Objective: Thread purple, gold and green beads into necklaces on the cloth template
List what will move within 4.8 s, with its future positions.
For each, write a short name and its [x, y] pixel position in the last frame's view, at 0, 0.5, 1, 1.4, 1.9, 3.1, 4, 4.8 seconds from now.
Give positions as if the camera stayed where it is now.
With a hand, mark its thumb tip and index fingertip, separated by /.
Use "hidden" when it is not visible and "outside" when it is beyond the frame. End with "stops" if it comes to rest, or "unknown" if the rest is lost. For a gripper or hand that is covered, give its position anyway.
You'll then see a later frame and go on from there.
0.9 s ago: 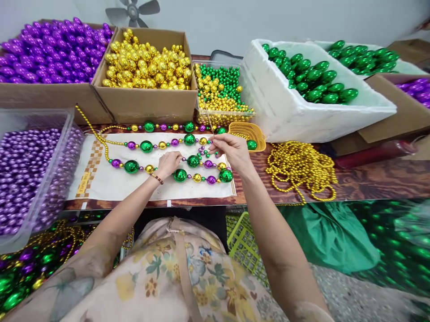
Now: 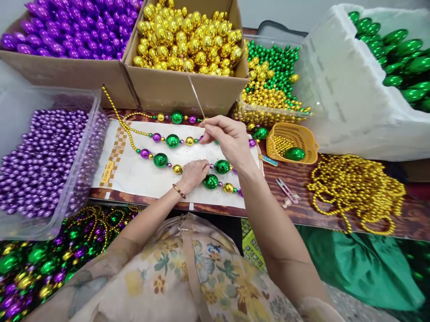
long beading needle: [198, 99] [223, 102] [222, 127] [202, 160] [195, 113] [238, 114] [258, 154] [241, 115]
left hand: [208, 166]/[208, 169] [203, 166]/[202, 168] [166, 158]/[166, 149] [163, 167]/[164, 156] [208, 190]/[210, 177] [205, 165]/[208, 157] [237, 152]/[234, 151] [214, 135]/[213, 133]
right hand: [204, 123]/[200, 129] [225, 136]/[221, 137] [229, 157]/[223, 155] [214, 173]/[206, 171] [214, 145]/[205, 147] [245, 141]/[237, 141] [253, 170]/[246, 168] [241, 145]/[234, 144]

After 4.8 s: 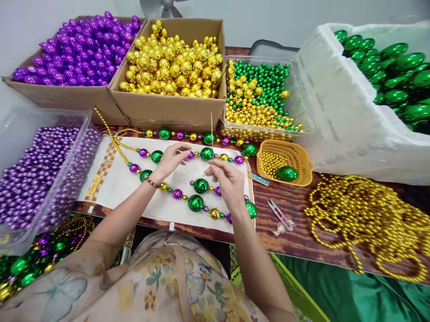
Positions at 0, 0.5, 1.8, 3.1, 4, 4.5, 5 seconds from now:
long beading needle: [212, 136] [222, 164] [229, 171] [206, 155] [233, 155] [239, 162] [239, 164]
large gold bead: hidden hidden [254, 98] [200, 127] [232, 165] [238, 173] [237, 174]
left hand: [192, 153]/[192, 151] [208, 168]/[209, 169] [259, 110]/[260, 104] [195, 118]/[202, 121] [191, 150]/[193, 151] [211, 167]/[214, 168] [216, 178]/[219, 176]
right hand: [212, 166]/[207, 164] [224, 177]/[221, 174] [228, 182]/[222, 179] [212, 176]/[206, 173] [228, 175]/[225, 175] [232, 179]/[228, 181] [232, 181]/[229, 181]

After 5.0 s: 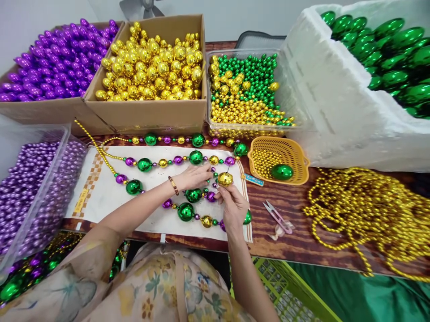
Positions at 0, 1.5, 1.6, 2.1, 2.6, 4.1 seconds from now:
long beading needle: [227, 167] [192, 167] [186, 168] [178, 171] [181, 170] [207, 160]
large gold bead: [225, 179] [198, 180] [191, 181] [187, 186] [185, 179] hidden
small green bead: hidden [176, 159] [165, 156] [155, 152] [169, 168] hidden
left hand: [206, 183]/[210, 180] [175, 155]/[177, 153] [168, 151]/[171, 150] [160, 149]/[163, 150] [173, 161]/[176, 162] [201, 167]/[201, 172]
right hand: [220, 187]/[218, 187] [201, 189]/[198, 190] [198, 189]/[195, 191] [194, 194]/[191, 196] [190, 187]/[189, 190] [217, 146]/[216, 147]

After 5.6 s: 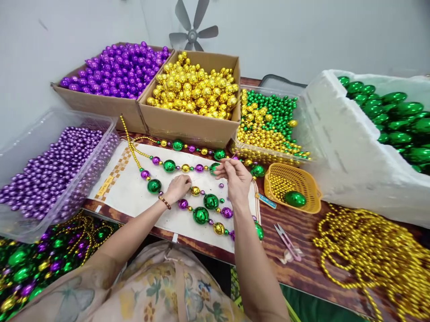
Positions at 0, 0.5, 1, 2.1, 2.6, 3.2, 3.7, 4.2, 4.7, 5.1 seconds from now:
long beading needle: [218, 148] [210, 105] [205, 71] [195, 130] [202, 133] [201, 125] [207, 60] [221, 72] [262, 100] [281, 124]
partly strung bead strand: [211, 201] [214, 201] [215, 198] [218, 201] [218, 201] [218, 201] [219, 208] [216, 204] stops
left hand: [189, 184]/[191, 187] [197, 185]/[198, 188] [201, 184]/[201, 185] [126, 116]/[125, 113] [97, 177]/[104, 176] [182, 179]/[187, 173] [200, 191]/[201, 196] [196, 186]/[197, 192] [188, 186]/[189, 191] [182, 180]/[182, 182]
right hand: [225, 161]/[222, 161] [214, 133]/[212, 142] [209, 109]/[198, 118] [200, 151]/[197, 158] [207, 156]/[203, 161] [207, 147]/[204, 153] [217, 100]/[212, 117] [217, 109]/[213, 118] [247, 144]/[245, 145] [263, 169]/[260, 168]

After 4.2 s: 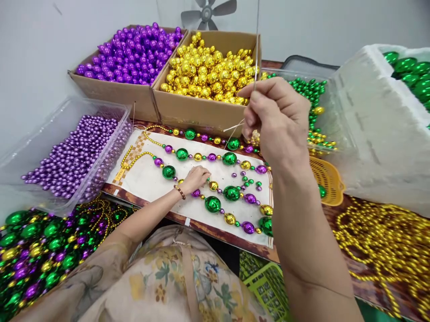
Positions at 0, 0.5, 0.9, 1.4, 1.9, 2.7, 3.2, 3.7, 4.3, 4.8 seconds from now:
long beading needle: [257, 43] [301, 76] [319, 104] [289, 136] [271, 163] [253, 159] [244, 157] stops
partly strung bead strand: [231, 193] [233, 195] [232, 192] [225, 187] stops
left hand: [210, 175]/[210, 182] [201, 176]/[202, 180] [195, 169]/[195, 172] [190, 168]/[188, 171] [194, 156]/[193, 157] [135, 73]/[132, 72] unknown
right hand: [249, 87]/[241, 99] [276, 128]/[274, 128] [290, 155]/[286, 154] [272, 171]/[269, 169] [259, 187]/[256, 183] unknown

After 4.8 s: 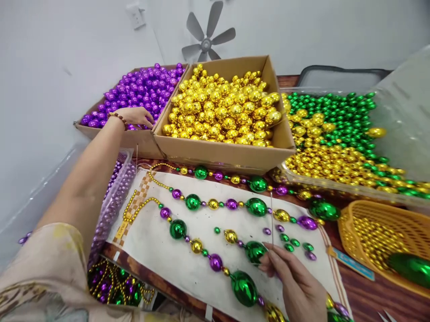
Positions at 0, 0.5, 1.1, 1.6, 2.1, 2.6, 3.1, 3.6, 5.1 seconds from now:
long beading needle: [272, 217] [278, 228] [272, 250] [239, 253] [237, 252] [237, 251] [234, 250] [238, 254] [291, 279]
large purple bead: hidden [205, 178] [224, 194] [219, 220] [219, 217] [220, 210] [219, 211] [232, 240] [295, 301]
left hand: [152, 129]/[154, 128] [199, 179]/[203, 168] [227, 202]/[224, 192] [225, 231]/[223, 210] [220, 220]/[223, 203] [214, 204]/[222, 204] [213, 205]/[220, 208] [230, 244]/[237, 225] [308, 159]/[313, 159]
right hand: [269, 252]/[263, 247] [279, 269]/[269, 259] [280, 294]/[268, 282] [261, 303]/[248, 292] [258, 307]/[246, 295] [256, 307]/[243, 294] [253, 303]/[240, 290] [249, 289]/[238, 279] [299, 317]/[286, 319]

